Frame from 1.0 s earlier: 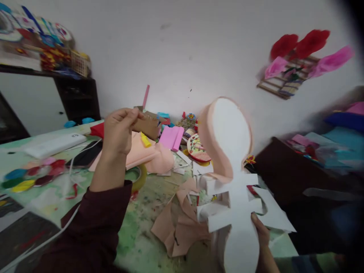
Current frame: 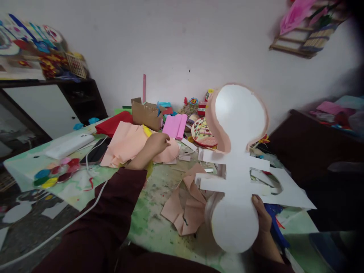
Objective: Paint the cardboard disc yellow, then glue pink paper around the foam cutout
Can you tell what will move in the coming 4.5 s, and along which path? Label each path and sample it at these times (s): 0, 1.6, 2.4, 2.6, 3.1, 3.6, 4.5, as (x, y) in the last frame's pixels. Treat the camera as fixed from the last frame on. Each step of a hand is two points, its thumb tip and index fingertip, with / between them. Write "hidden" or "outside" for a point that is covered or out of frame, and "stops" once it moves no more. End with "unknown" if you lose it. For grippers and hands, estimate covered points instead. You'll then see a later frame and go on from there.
round pale pink paper piece: (168, 152) (161, 112) (223, 117) (224, 121) stops
left hand: (169, 144)/(170, 142) (136, 100)/(142, 96) (211, 146)/(216, 148) (216, 150)/(220, 153) (221, 152)/(228, 155) (219, 150)/(228, 147) (216, 150)/(223, 147)

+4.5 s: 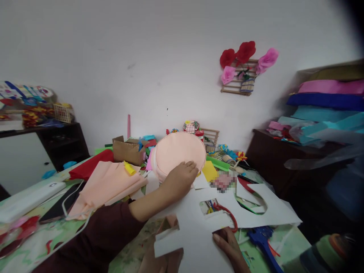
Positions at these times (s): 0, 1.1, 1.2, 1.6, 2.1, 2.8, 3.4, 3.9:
left hand: (191, 177)/(197, 173) (161, 142)/(159, 138) (162, 142)/(161, 140) (164, 140)/(164, 140) (165, 141)/(164, 139) (172, 149)/(165, 138) (189, 189)/(201, 171) (187, 179)/(194, 170)
right hand: (216, 234)/(209, 223) (218, 231)/(209, 219) (217, 231)/(208, 218) (218, 232)/(208, 217) (218, 232)/(208, 215) (216, 230)/(208, 213) (215, 230)/(208, 217) (215, 230)/(207, 218)

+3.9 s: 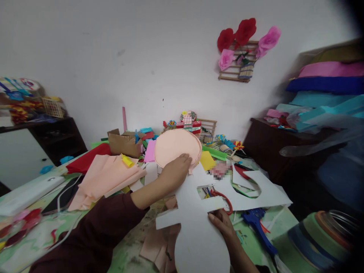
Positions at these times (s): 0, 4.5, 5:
guitar-shaped foam cutout: (189, 196) (214, 186) (214, 186)
round pale pink paper piece: (177, 148) (221, 134) (217, 133)
left hand: (184, 168)/(190, 160) (176, 170)/(178, 168) (185, 177)/(197, 178)
right hand: (211, 214)/(204, 204) (225, 208)/(219, 200) unknown

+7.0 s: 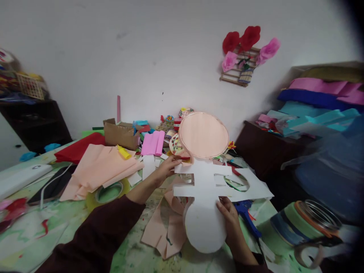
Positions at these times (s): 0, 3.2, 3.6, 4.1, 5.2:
guitar-shaped foam cutout: (204, 182) (185, 186) (186, 186) (197, 186) (194, 189)
round pale pink paper piece: (204, 135) (200, 138) (201, 139) (216, 145) (219, 143)
left hand: (183, 159)/(183, 158) (200, 162)/(201, 149) (203, 164)/(204, 149) (193, 161)/(196, 152) (209, 164)/(207, 166)
right hand: (216, 201)/(215, 196) (199, 219)/(196, 206) (200, 219)/(199, 204) (209, 215)/(205, 200) (206, 218)/(208, 203)

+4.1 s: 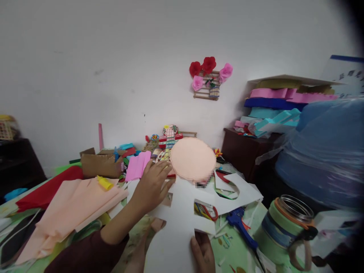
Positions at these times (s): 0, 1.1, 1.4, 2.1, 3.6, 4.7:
guitar-shaped foam cutout: (182, 205) (180, 208) (178, 209) (189, 207) (181, 203) (175, 205)
round pale pink paper piece: (193, 159) (191, 156) (190, 157) hidden (89, 199) (89, 199)
left hand: (171, 179)/(174, 168) (189, 179)/(189, 181) (189, 178)/(190, 183) unknown
right hand: (196, 236)/(193, 219) (193, 240)/(197, 221) (193, 241)/(194, 222) (200, 234)/(200, 220) (195, 244)/(196, 221) (192, 251)/(192, 230)

